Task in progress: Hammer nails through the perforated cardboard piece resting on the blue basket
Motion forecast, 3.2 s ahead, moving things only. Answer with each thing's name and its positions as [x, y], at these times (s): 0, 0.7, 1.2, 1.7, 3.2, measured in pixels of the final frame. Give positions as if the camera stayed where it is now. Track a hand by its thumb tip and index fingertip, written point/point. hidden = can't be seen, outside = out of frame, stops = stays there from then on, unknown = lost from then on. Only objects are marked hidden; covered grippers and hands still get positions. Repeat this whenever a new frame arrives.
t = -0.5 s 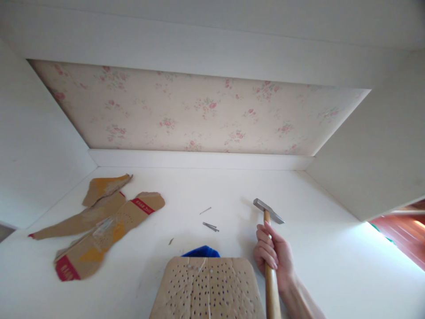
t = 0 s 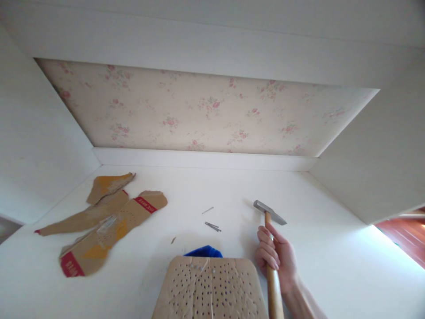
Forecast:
hammer with wooden handle: [270, 248] [270, 253] [270, 253] [270, 253] [269, 260]
right hand: [267, 225]/[275, 239] [267, 225]/[271, 235] [266, 224]/[267, 232] stops

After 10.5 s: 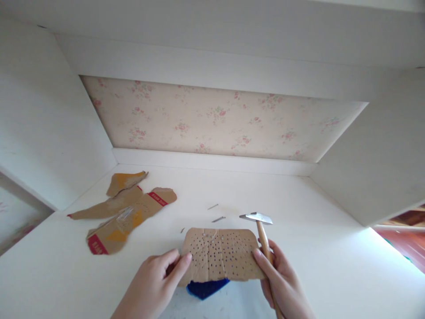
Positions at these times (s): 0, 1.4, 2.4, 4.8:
hammer with wooden handle: [264, 245] [282, 246] [282, 255] hidden
thin metal nail: [212, 206] hidden [213, 235] hidden
left hand: [189, 258]/[170, 279] [216, 205]/[214, 207] [207, 230]/[208, 232] [188, 243]/[190, 228]
right hand: [256, 246]/[255, 244] [273, 224]/[266, 223] [273, 227]/[268, 226] unknown

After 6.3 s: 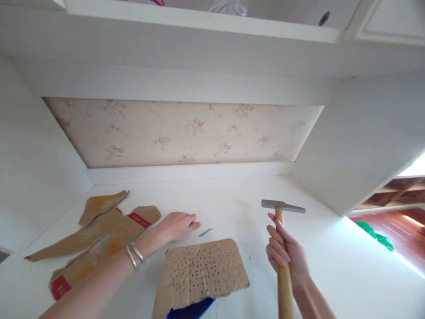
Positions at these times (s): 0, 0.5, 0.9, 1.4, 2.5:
hammer with wooden handle: [282, 248] [271, 244] [266, 244] [266, 247] [268, 253]
metal nail: [205, 232] [200, 235] [195, 239] [187, 244] hidden
left hand: [200, 223]/[192, 229] [206, 226]/[206, 229] [208, 224]/[205, 227] [190, 231]/[191, 236] [195, 261]/[198, 263]
right hand: [278, 223]/[274, 216] [266, 223]/[259, 217] [261, 221]/[255, 218] [260, 222]/[253, 218] [261, 226]/[256, 222]

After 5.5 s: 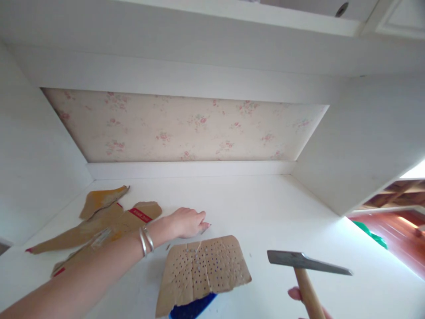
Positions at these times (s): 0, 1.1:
metal nail: [207, 228] [186, 256]
left hand: [208, 225]/[200, 224] [179, 243]/[175, 257]

